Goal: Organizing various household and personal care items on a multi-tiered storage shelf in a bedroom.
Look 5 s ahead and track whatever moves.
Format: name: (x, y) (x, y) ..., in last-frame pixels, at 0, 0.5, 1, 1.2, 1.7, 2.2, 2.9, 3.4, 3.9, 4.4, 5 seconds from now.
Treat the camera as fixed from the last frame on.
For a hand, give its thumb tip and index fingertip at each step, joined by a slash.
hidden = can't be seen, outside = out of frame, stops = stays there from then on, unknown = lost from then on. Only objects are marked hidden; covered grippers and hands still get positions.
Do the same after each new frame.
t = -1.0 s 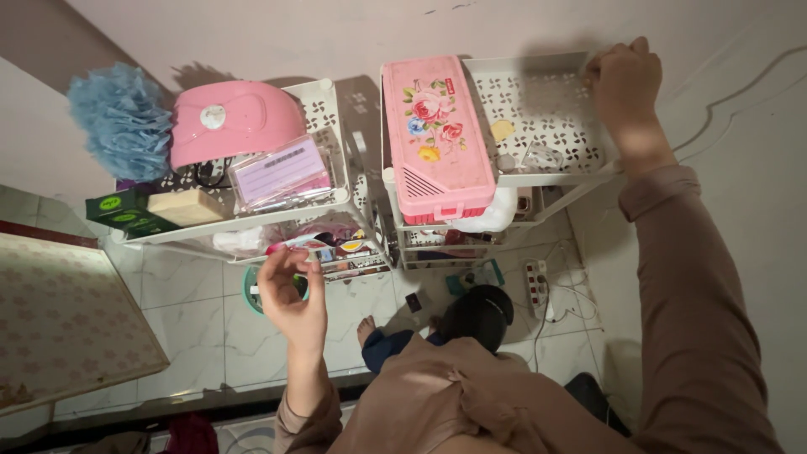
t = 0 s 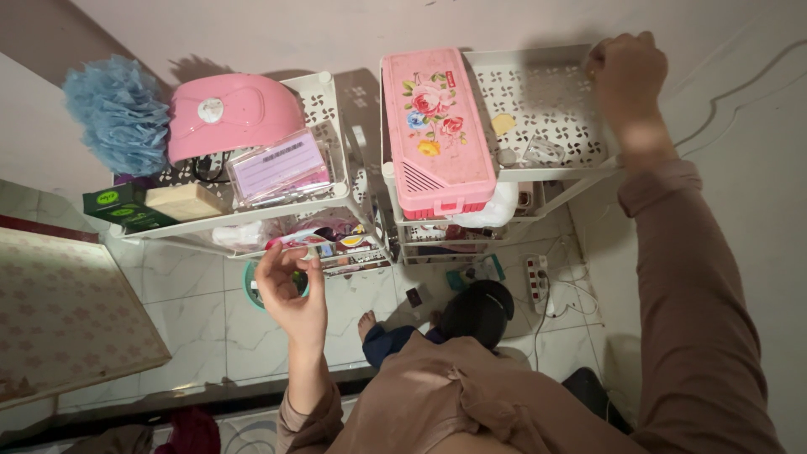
small yellow bottle with black cap: (593, 68) (564, 83) (564, 83) (564, 83) (564, 83) (564, 83) hidden hidden hidden hidden hidden
white jar with yellow lid: (353, 241) (353, 241) (353, 241) (353, 241) (353, 241) (353, 241) (353, 241) (353, 241) (353, 241) (353, 241) (310, 263)
left hand: (318, 261)/(277, 243) (404, 289)/(392, 271) (431, 322)/(420, 310) (423, 317)/(413, 306) (395, 321)/(387, 313) (389, 334)/(384, 329) (376, 335)/(373, 325) (383, 353)/(376, 349) (377, 365)/(371, 363) (356, 356)/(350, 354) (341, 348)/(334, 349)
right hand: (597, 62)/(596, 62) (652, 151)/(658, 142) (599, 289)/(605, 276) (606, 291)/(610, 278) (575, 303)/(580, 289) (501, 310)/(503, 302) (446, 297)/(447, 290) (428, 321)/(426, 313) (392, 308)/(391, 302) (344, 217)/(341, 202) (328, 201)/(345, 166)

